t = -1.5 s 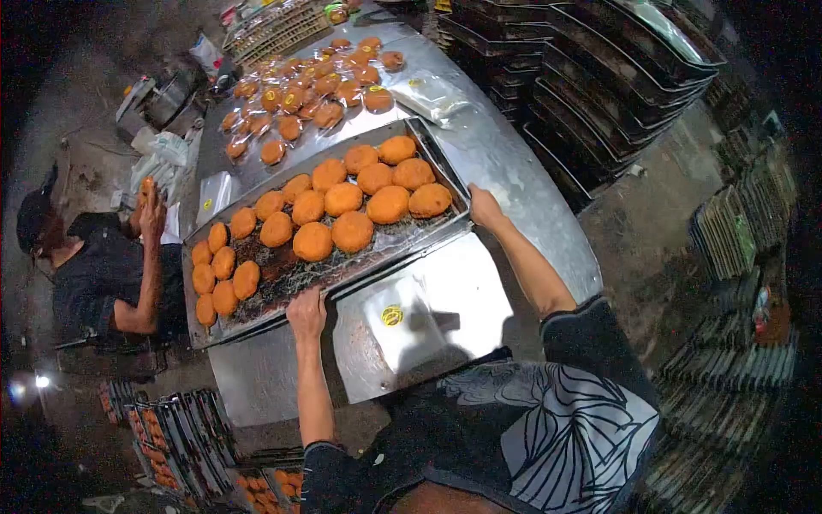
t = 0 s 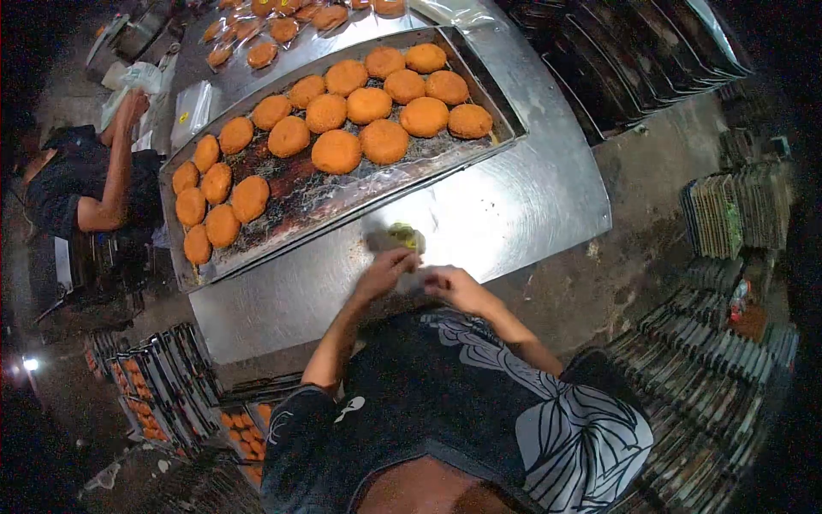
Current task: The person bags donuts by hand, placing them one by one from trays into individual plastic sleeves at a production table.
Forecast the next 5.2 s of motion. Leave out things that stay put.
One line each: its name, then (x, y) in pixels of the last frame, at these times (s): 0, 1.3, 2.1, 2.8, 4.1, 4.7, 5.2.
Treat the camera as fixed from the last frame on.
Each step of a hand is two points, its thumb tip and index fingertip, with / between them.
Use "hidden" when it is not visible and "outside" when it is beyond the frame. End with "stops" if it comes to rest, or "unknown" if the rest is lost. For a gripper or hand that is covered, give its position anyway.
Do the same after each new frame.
round golden donut: (337, 152) (279, 239) outside hidden hidden hidden hidden
round golden donut: (384, 141) (384, 141) (384, 141) (384, 141) (272, 261) (319, 229) (338, 9)
clear plastic sleeve with yellow label: (406, 251) (244, 254) outside hidden hidden hidden hidden
clear plastic sleeve with yellow label: hidden hidden hidden (425, 270) (246, 240) (314, 206) (342, 8)
left hand: (414, 258)/(417, 257) (242, 264)/(245, 248) (424, 285)/(417, 265) (431, 279)/(426, 280) (257, 264)/(255, 243) (316, 232)/(331, 204) (418, 273)/(416, 266)
right hand: (430, 285)/(426, 282) (294, 245)/(264, 231) (301, 122)/(292, 97) (441, 286)/(449, 287) (301, 269)/(269, 229) (331, 250)/(365, 183) (345, 167)/(350, 120)

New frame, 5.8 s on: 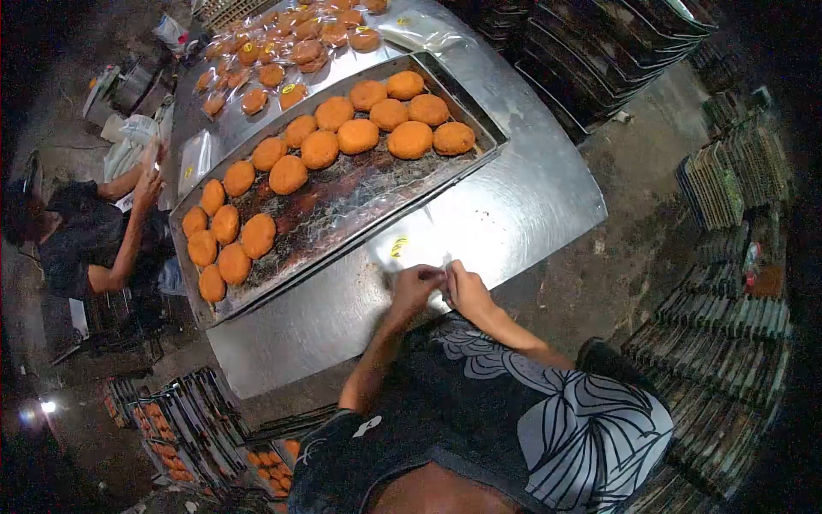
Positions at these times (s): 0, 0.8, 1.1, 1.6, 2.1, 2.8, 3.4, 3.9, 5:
round golden donut: (453, 139) (453, 139) (453, 139) (453, 138) (414, 165) (326, 272) hidden hidden hidden
round golden donut: (410, 140) (410, 140) (410, 140) (410, 140) (410, 140) (410, 140) (410, 140) (410, 140) (381, 159)
clear plastic sleeve with yellow label: (411, 257) (408, 268) (413, 269) (328, 248) (273, 274) (315, 266) hidden hidden hidden
clear plastic sleeve with yellow label: hidden hidden hidden hidden hidden hidden (397, 274) (404, 257) (312, 257)
left hand: (439, 271)/(435, 273) (406, 271)/(407, 262) (419, 276)/(420, 271) (321, 252)/(325, 241) (264, 292)/(268, 282) (318, 288)/(340, 268) (391, 298)/(399, 297) (430, 275)/(423, 269) (292, 271)/(298, 257)
right hand: (448, 281)/(446, 268) (427, 298)/(425, 285) (426, 276)/(422, 273) (426, 155)/(431, 144) (397, 187)/(401, 147) (341, 294)/(353, 226) (407, 318)/(404, 310) (422, 244)/(412, 247) (368, 181)/(382, 151)

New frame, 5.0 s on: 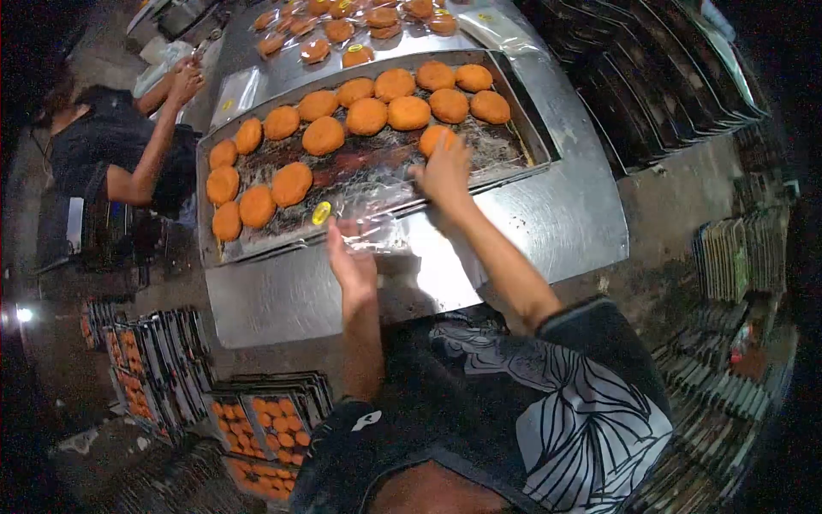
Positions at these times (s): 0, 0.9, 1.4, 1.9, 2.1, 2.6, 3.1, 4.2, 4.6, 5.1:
round golden donut: (437, 141) (370, 202) hidden hidden hidden hidden hidden hidden hidden hidden
round golden donut: (473, 78) (473, 78) (473, 78) (473, 78) (473, 78) (473, 78) (473, 78) (373, 226) (379, 226) hidden
round golden donut: (491, 108) (491, 108) (491, 108) (491, 108) (491, 108) (491, 108) (440, 145) (436, 161) stops
clear plastic sleeve with yellow label: (353, 218) (375, 206) hidden hidden hidden hidden hidden hidden hidden hidden
clear plastic sleeve with yellow label: hidden hidden hidden (445, 256) (461, 264) (414, 185) (331, 210) (353, 208) (367, 221) hidden
left hand: (330, 227)/(338, 215) (411, 247)/(415, 247) (442, 275)/(437, 271) (448, 269)/(450, 262) (455, 280)/(449, 278) (421, 195)/(420, 186) (320, 210)/(324, 201) (348, 215)/(375, 199) (377, 246)/(397, 233) (438, 277)/(440, 269)
right hand: (429, 158)/(452, 133) (414, 207)/(413, 197) (450, 308)/(452, 303) (441, 290)/(443, 285) (467, 286)/(475, 288) (441, 198)/(421, 198) (443, 109)/(448, 106) (388, 255)/(414, 183) (393, 248)/(409, 193) (433, 250)/(438, 251)

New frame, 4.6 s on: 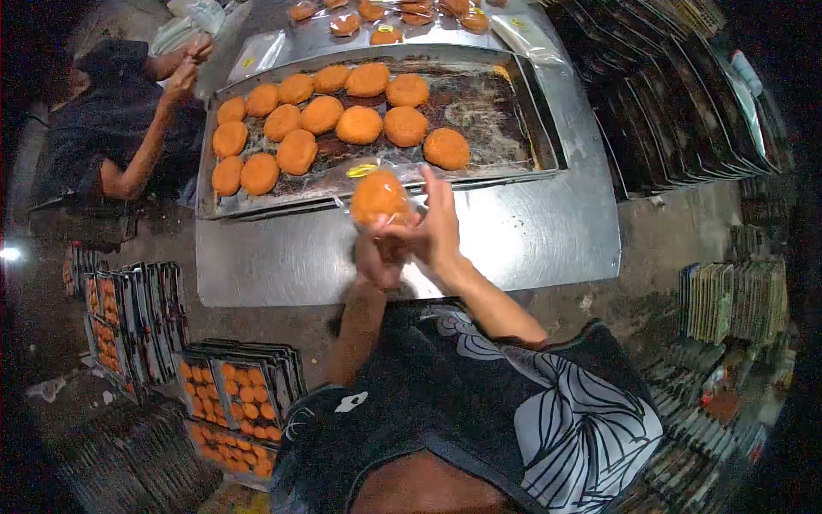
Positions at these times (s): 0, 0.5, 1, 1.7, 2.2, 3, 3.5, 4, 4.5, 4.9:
round golden donut: (447, 149) (447, 149) (447, 149) (447, 149) (438, 149) (445, 168) (448, 164) (412, 199) (484, 234) (524, 255)
clear plastic sleeve with yellow label: hidden (437, 218) (448, 234) (473, 134) (320, 164) (391, 103) (418, 136) (405, 199) (484, 234) (526, 254)
left hand: (379, 217)/(400, 209) (431, 262)/(434, 254) (435, 253)/(441, 245) (464, 208)/(459, 196) (312, 168)/(321, 161) (416, 152)/(428, 136) (436, 178)/(444, 159) (442, 223)/(447, 222) (441, 266)/(438, 250) (449, 262)/(444, 245)
right hand: (395, 220)/(422, 169) (432, 231)/(437, 233) (449, 291)/(447, 279) (517, 163)/(482, 147) (434, 156)/(461, 142) (440, 162)/(468, 151) (458, 158)/(508, 148) (442, 194)/(443, 190) (537, 199)/(548, 194) (545, 242)/(561, 247)

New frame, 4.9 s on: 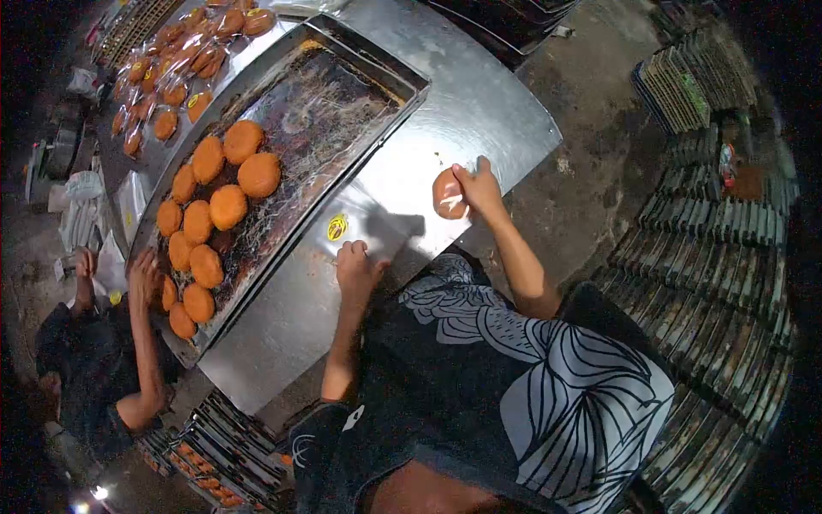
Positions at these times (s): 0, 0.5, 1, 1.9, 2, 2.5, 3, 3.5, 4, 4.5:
round golden donut: (450, 194) (412, 194) (132, 114) hidden hidden hidden hidden hidden hidden hidden
round golden donut: (259, 175) (259, 175) (259, 175) (259, 175) (259, 175) (257, 179) (250, 257) (150, 59) hidden hidden
clear plastic sleeve with yellow label: (450, 193) (410, 185) (131, 112) hidden hidden hidden hidden hidden hidden hidden
clear plastic sleeve with yellow label: (344, 235) (344, 235) (331, 248) (314, 246) (270, 205) (217, 292) (238, 246) (168, 45) hidden hidden
clear plastic sleeve with yellow label: hidden hidden hidden hidden hidden hidden hidden hidden (341, 243) (299, 247)
left hand: (381, 258)/(365, 247) (368, 253)/(365, 251) (314, 246)/(329, 236) (336, 253)/(333, 243) (317, 243)/(303, 235) (203, 318)/(202, 306) (240, 277)/(237, 247) (370, 263)/(363, 252) (362, 251)/(358, 238) (332, 259)/(323, 250)
right hand: (456, 170)/(479, 160) (404, 141)/(410, 153) (323, 262)/(319, 249) (323, 224)/(316, 227) (290, 185)/(280, 188) (252, 189)/(265, 165) (243, 266)/(253, 202) (205, 193)/(189, 177) (364, 270)/(366, 268) (320, 223)/(312, 222)

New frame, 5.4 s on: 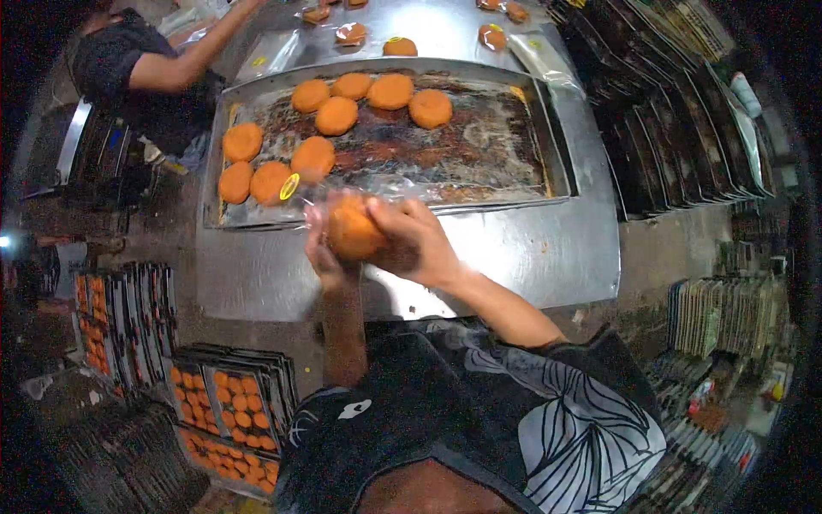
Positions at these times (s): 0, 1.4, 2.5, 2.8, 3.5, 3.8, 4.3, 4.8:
round golden donut: (430, 108) (430, 108) (363, 174) (405, 195) (389, 201) (456, 180) hidden hidden
clear plastic sleeve with yellow label: hidden (467, 263) (307, 189) (363, 165) (385, 189) (464, 176) hidden hidden
clear plastic sleeve with yellow label: hidden hidden hidden hidden hidden hidden (463, 253) (407, 153)
left hand: (331, 228)/(301, 210) (474, 279)/(472, 279) (309, 188)/(309, 171) (384, 197)/(390, 175) (378, 209)/(398, 194) (465, 281)/(470, 262) (460, 270)/(460, 272) (410, 218)/(407, 210)
right hand: (383, 249)/(373, 193) (485, 281)/(489, 280) (397, 202)/(381, 161) (427, 223)/(444, 165) (409, 235)/(445, 176) (472, 149)/(473, 147) (462, 281)/(463, 280) (449, 182)/(419, 176)

